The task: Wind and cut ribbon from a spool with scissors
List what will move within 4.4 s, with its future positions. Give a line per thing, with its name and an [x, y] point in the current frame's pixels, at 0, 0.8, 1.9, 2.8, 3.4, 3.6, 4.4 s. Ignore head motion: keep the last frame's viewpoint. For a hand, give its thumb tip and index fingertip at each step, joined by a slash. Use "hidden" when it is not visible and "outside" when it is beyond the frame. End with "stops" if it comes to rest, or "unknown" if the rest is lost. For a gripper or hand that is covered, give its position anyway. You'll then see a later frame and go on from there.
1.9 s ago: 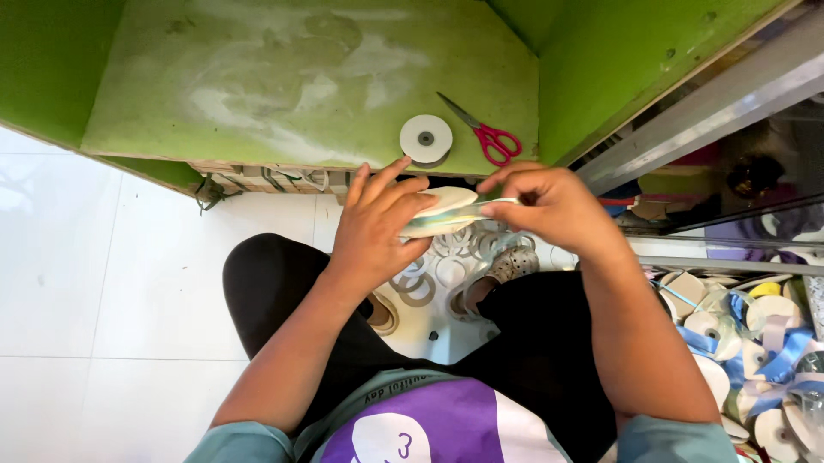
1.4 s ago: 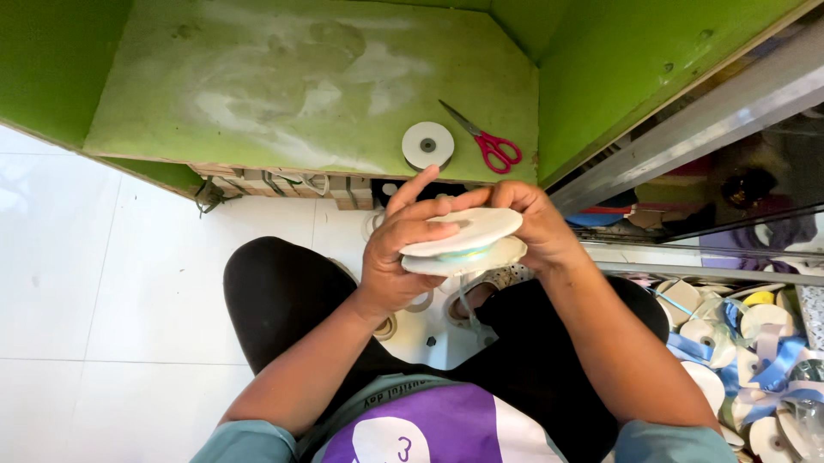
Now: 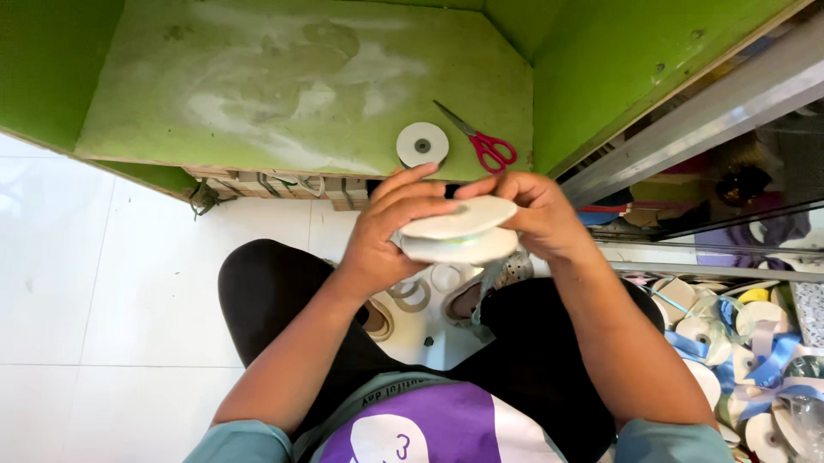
large white spool of pale blue iridescent ribbon: [458, 231] [455, 246] [452, 231] [432, 230] [463, 217] [447, 225] [470, 220]
left hand: [459, 253]/[452, 207] [458, 271]/[457, 220] [458, 258]/[455, 212] [429, 246]/[435, 211] [459, 243]/[443, 186] [446, 240]/[450, 204] [477, 250]/[468, 202]
right hand: [489, 218]/[503, 216] [492, 230]/[495, 226] [489, 212]/[501, 214] [501, 212]/[529, 212] [487, 204]/[511, 201] [469, 216]/[497, 215] [489, 218]/[494, 215]

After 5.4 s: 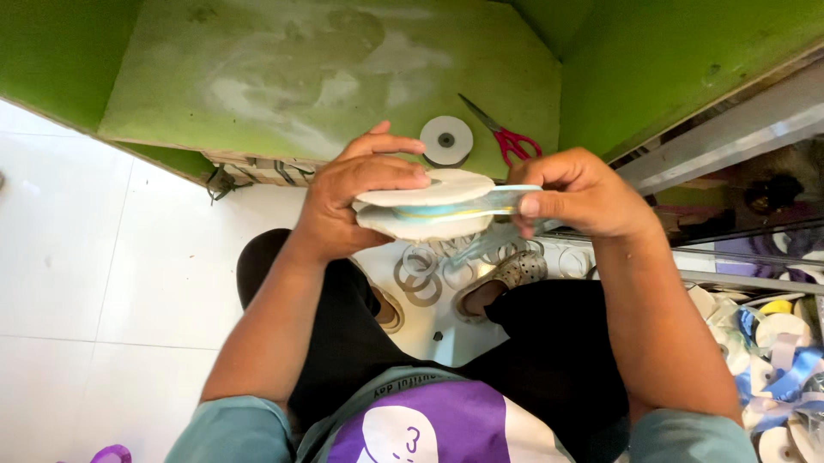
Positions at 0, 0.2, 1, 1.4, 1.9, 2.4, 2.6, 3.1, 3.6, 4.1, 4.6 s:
large white spool of pale blue iridescent ribbon: [426, 206] [434, 226] [462, 205] [464, 236] [475, 195] [468, 229] [501, 246] [477, 210] [465, 229] [486, 200] [460, 214]
left hand: [419, 241]/[421, 182] [428, 258]/[426, 205] [457, 225]/[464, 188] [468, 266]/[464, 219] [469, 220]/[481, 169] [468, 261]/[466, 211] [503, 271]/[498, 223] [469, 228]/[481, 185] [469, 255]/[463, 213] [479, 221]/[484, 178] [454, 230]/[461, 197]
right hand: [512, 210]/[522, 221] [508, 222]/[521, 232] [486, 209]/[507, 213] [509, 212]/[519, 215] [505, 191]/[529, 193] [529, 208]/[538, 211] [525, 220]/[519, 218] [500, 198]/[521, 200] [518, 208]/[539, 209] [516, 188]/[537, 190] [531, 209]/[554, 209]

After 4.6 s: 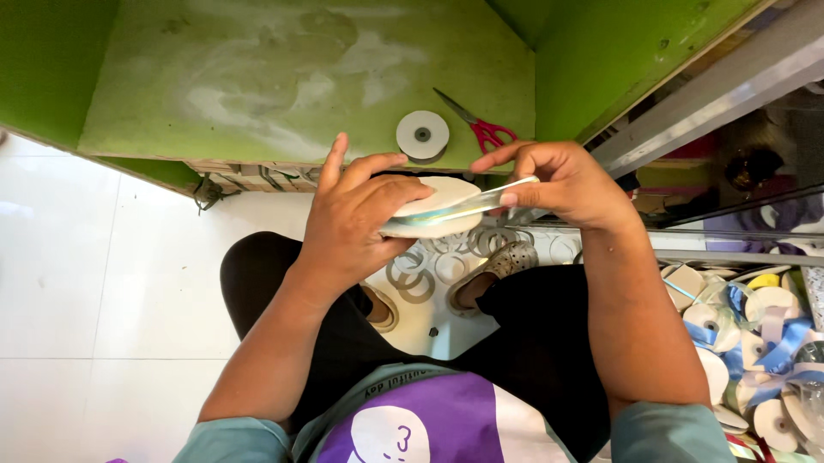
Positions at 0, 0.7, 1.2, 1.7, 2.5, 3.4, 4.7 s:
large white spool of pale blue iridescent ribbon: [431, 208] [456, 198] [467, 215] [474, 186] [465, 193] [451, 183] [437, 176]
left hand: [427, 225]/[428, 192] [452, 217]/[456, 164] [467, 242]/[454, 195] [462, 215]/[466, 160] [456, 222]/[452, 161] [449, 210]/[449, 150] [455, 218]/[465, 189]
right hand: [502, 200]/[524, 198] [478, 192]/[507, 189] [510, 182]/[517, 186] [497, 170]/[525, 170] [474, 142]/[490, 142] [484, 176]/[490, 175] [465, 180]/[494, 177]

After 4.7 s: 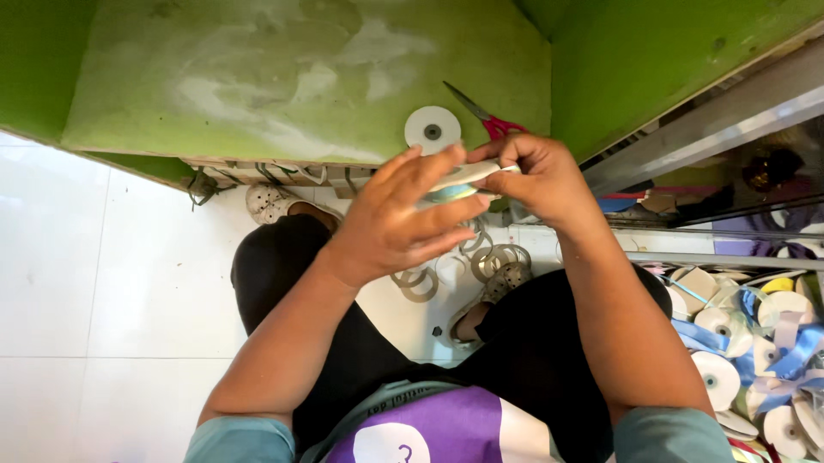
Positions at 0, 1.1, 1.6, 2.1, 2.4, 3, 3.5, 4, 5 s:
large white spool of pale blue iridescent ribbon: [453, 184] [322, 201] [334, 229] [335, 219] [432, 219] [471, 289] [460, 236] [476, 267] [515, 263]
small white ribbon spool: hidden [563, 200] [647, 236] hidden hidden hidden hidden hidden hidden
left hand: [474, 231]/[488, 204] [325, 221]/[311, 186] [324, 239]/[325, 234] [325, 231]/[321, 222] [422, 238]/[421, 234] [421, 325]/[416, 311] [444, 254]/[452, 212] [478, 293]/[467, 250] [513, 292]/[506, 239]
right hand: [481, 186]/[513, 183] [553, 199]/[570, 153] [663, 253]/[686, 198] unknown

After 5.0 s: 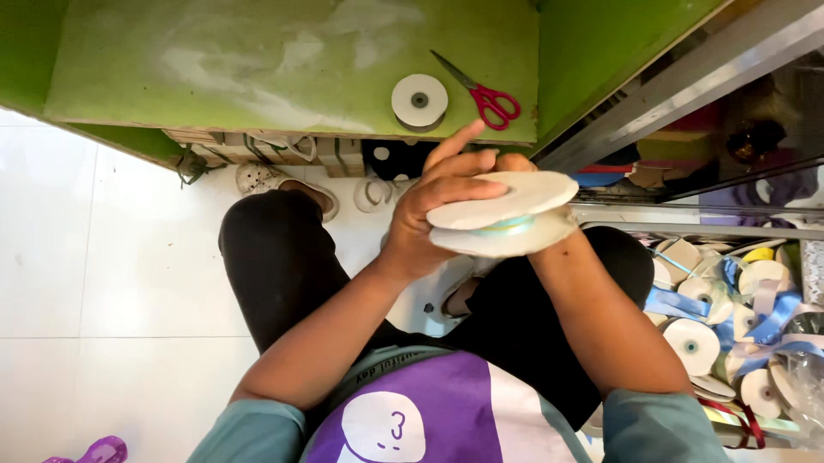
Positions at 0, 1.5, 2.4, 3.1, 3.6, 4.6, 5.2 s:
large white spool of pale blue iridescent ribbon: [502, 213] [438, 185] [445, 200] [369, 167] [356, 190] [339, 164] [348, 228]
small white cardboard spool ring: hidden hidden [493, 228] [454, 217] [463, 238] [424, 219] hidden
left hand: [500, 238]/[493, 186] [440, 210]/[440, 170] [427, 218]/[445, 173] [381, 188]/[345, 149] [355, 207]/[332, 166] [322, 175]/[347, 157] [328, 233]/[339, 191]
right hand: [518, 207]/[506, 195] [493, 182]/[511, 188] [465, 194]/[484, 196] [455, 192]/[437, 188] [464, 202]/[448, 189] [422, 236]/[418, 178] [468, 235]/[418, 185]

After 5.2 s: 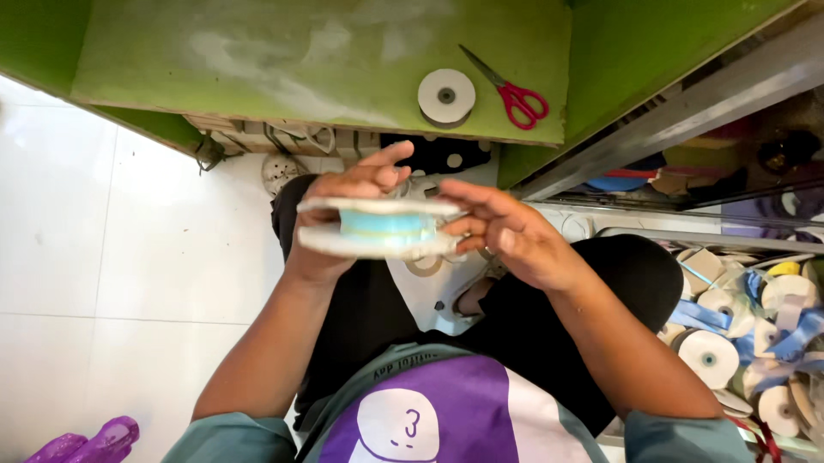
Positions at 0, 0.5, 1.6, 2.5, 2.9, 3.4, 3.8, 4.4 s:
large white spool of pale blue iridescent ribbon: [380, 226] [392, 258] [449, 203] [460, 232] [454, 225] [434, 200] [421, 192] [407, 210]
left hand: [360, 231]/[373, 189] [381, 260]/[385, 225] [460, 224]/[444, 186] [469, 268]/[469, 230] [464, 258]/[461, 219] [439, 224]/[426, 185] [429, 220]/[422, 172] [419, 241]/[411, 182]
right hand: [502, 240]/[449, 186] [462, 241]/[450, 233] [493, 176]/[495, 171] [486, 203]/[472, 200] [478, 197]/[470, 196] [501, 202]/[495, 175] [502, 128]/[503, 103] [519, 120]/[531, 102]

